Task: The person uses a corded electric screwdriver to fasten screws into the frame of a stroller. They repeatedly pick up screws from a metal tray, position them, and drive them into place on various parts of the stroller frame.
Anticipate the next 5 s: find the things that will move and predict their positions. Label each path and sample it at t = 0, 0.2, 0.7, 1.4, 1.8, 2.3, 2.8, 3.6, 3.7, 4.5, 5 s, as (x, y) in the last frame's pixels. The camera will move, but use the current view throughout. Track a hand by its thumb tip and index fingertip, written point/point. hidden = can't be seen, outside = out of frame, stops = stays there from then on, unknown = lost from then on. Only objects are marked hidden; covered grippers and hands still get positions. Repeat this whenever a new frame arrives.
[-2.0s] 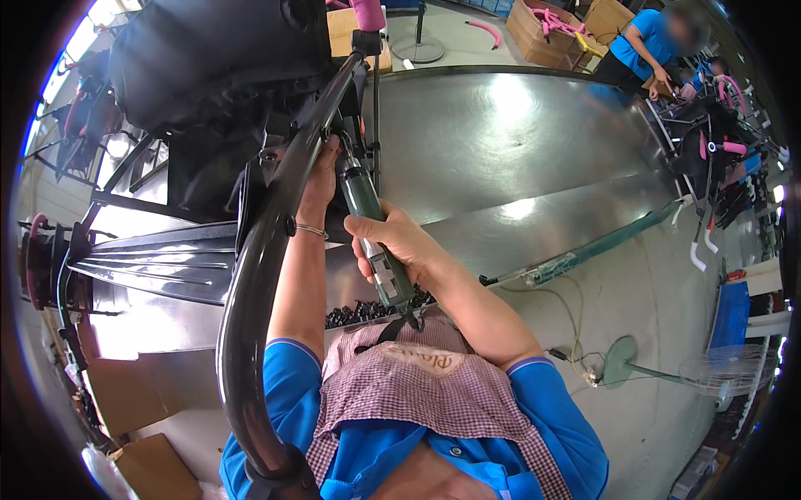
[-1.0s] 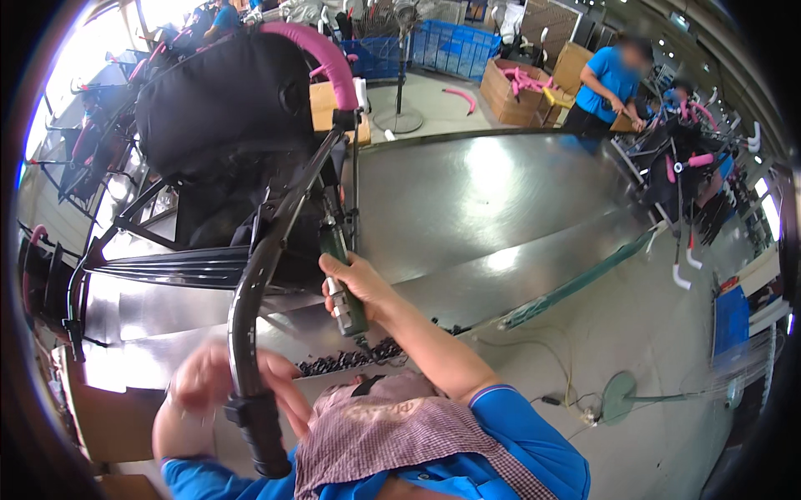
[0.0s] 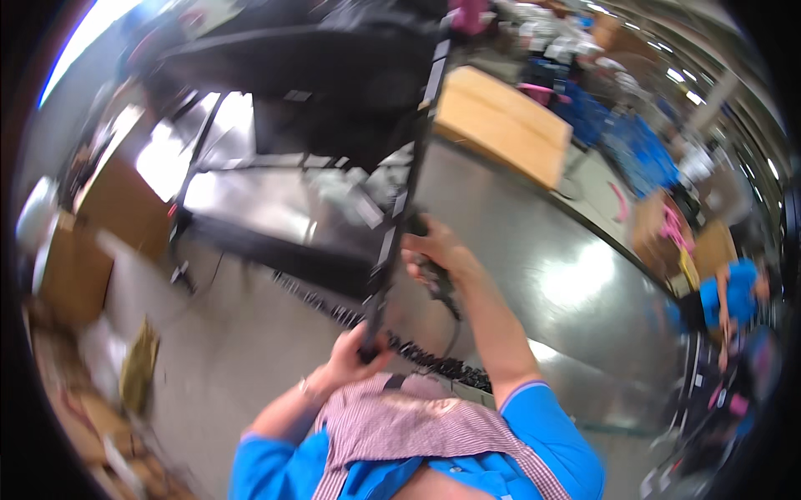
green corded electric screwdriver: (427, 252) (428, 256) (476, 281) (464, 320) (463, 321) (458, 314) stops
black stroller with pink handle: (313, 100) (267, 98) (265, 93) (260, 177) stops
left hand: (389, 353)/(381, 343) (392, 283)/(382, 272) (364, 156)/(363, 158) (268, 268)/(265, 266) (267, 277)/(264, 276) (350, 289)/(356, 295) (278, 277)/(271, 279) (373, 313)/(380, 308) (364, 311)/(371, 303) (294, 331)/(294, 327) (293, 315)/(293, 312)
right hand: (406, 241)/(411, 230) (421, 260)/(426, 249) (469, 278)/(477, 288) (452, 325)/(472, 315) (456, 317)/(474, 302) (354, 294)/(355, 283) (379, 301)/(380, 298) (380, 309)/(382, 306) (374, 308)/(376, 305) (317, 302)/(320, 303) (318, 301)/(319, 300)

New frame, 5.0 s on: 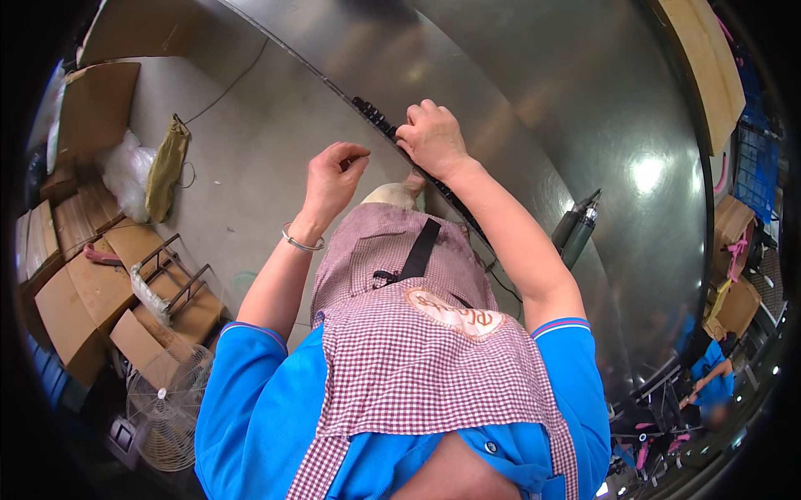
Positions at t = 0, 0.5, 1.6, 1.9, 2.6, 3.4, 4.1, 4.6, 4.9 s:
small black plastic cap: hidden hidden (433, 137) (453, 171) hidden hidden hidden hidden hidden
left hand: (364, 160)/(365, 153) (404, 135)/(408, 129) (433, 134)/(434, 129) (450, 169)/(457, 164) (425, 169)/(428, 164) (420, 141)/(423, 136) (439, 185)/(449, 187) (407, 131)/(410, 121) (417, 126)/(431, 116)
right hand: (405, 139)/(409, 139) (466, 119)/(465, 116) (465, 163)/(466, 160) (459, 177)/(460, 172) (457, 200)/(460, 192) (485, 189)/(487, 183) (453, 206)/(462, 196) (508, 233)/(515, 229) (507, 227)/(509, 229)

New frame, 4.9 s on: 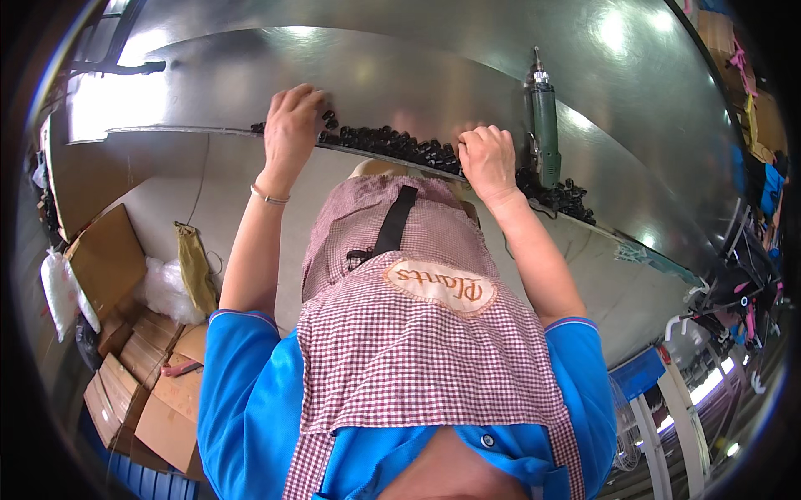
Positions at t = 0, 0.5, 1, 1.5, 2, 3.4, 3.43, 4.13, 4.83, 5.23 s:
small black plastic cap: hidden hidden hidden hidden hidden hidden hidden (426, 133) (411, 130) (402, 126)
left hand: (312, 112)/(317, 95) (386, 150)/(389, 145) (415, 165)/(418, 159) (426, 203)/(427, 201) (434, 197)/(438, 187) (394, 129)/(394, 123) (394, 127)/(394, 121) (416, 122)/(425, 121) (398, 125)/(412, 124) (392, 126)/(400, 121)
right hand: (465, 145)/(466, 145) (474, 154)/(478, 151) (479, 182)/(482, 175) (452, 206)/(455, 199) (441, 192)/(444, 189) (483, 146)/(487, 139) (479, 144)/(482, 137) (429, 121)/(435, 119) (420, 133)/(419, 128) (404, 131)/(406, 119)

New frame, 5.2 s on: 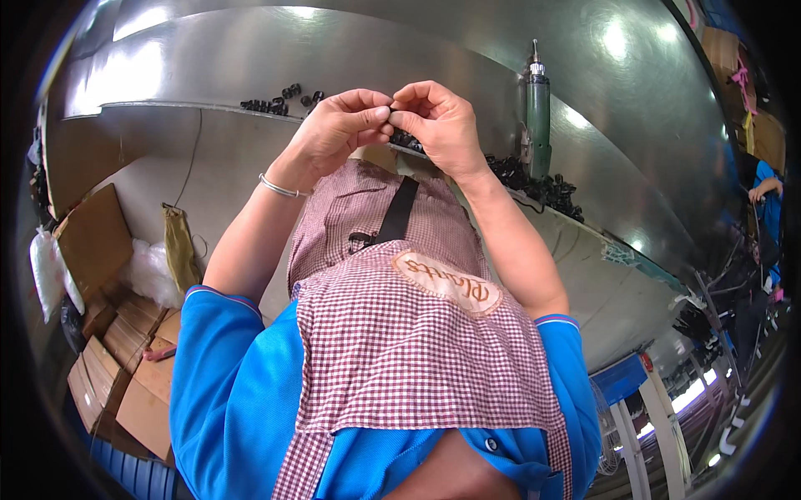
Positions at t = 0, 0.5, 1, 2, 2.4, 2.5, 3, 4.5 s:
green corded electric screwdriver: (538, 117) (538, 117) (538, 117) (538, 117) (538, 117) (538, 117) (538, 117) (574, 327)
black stroller with pink handle: (738, 300) (738, 300) (738, 300) (738, 300) (738, 300) (738, 300) (738, 300) (708, 457)
small black plastic cap: (390, 107) (369, 104) hidden hidden hidden hidden hidden hidden
left hand: (381, 107)/(389, 103) (363, 107)/(366, 101) (331, 109)/(329, 98) (384, 148)/(383, 145) (385, 136)/(387, 129) (388, 138)/(390, 129) (393, 153)/(398, 143) (697, 366)/(715, 372)
right hand: (393, 113)/(396, 100) (396, 119)/(398, 114) (411, 129)/(413, 134) (430, 115)/(436, 111) (400, 139)/(401, 132) (400, 142)/(403, 136) (406, 149)/(414, 144) (575, 326)/(576, 306)

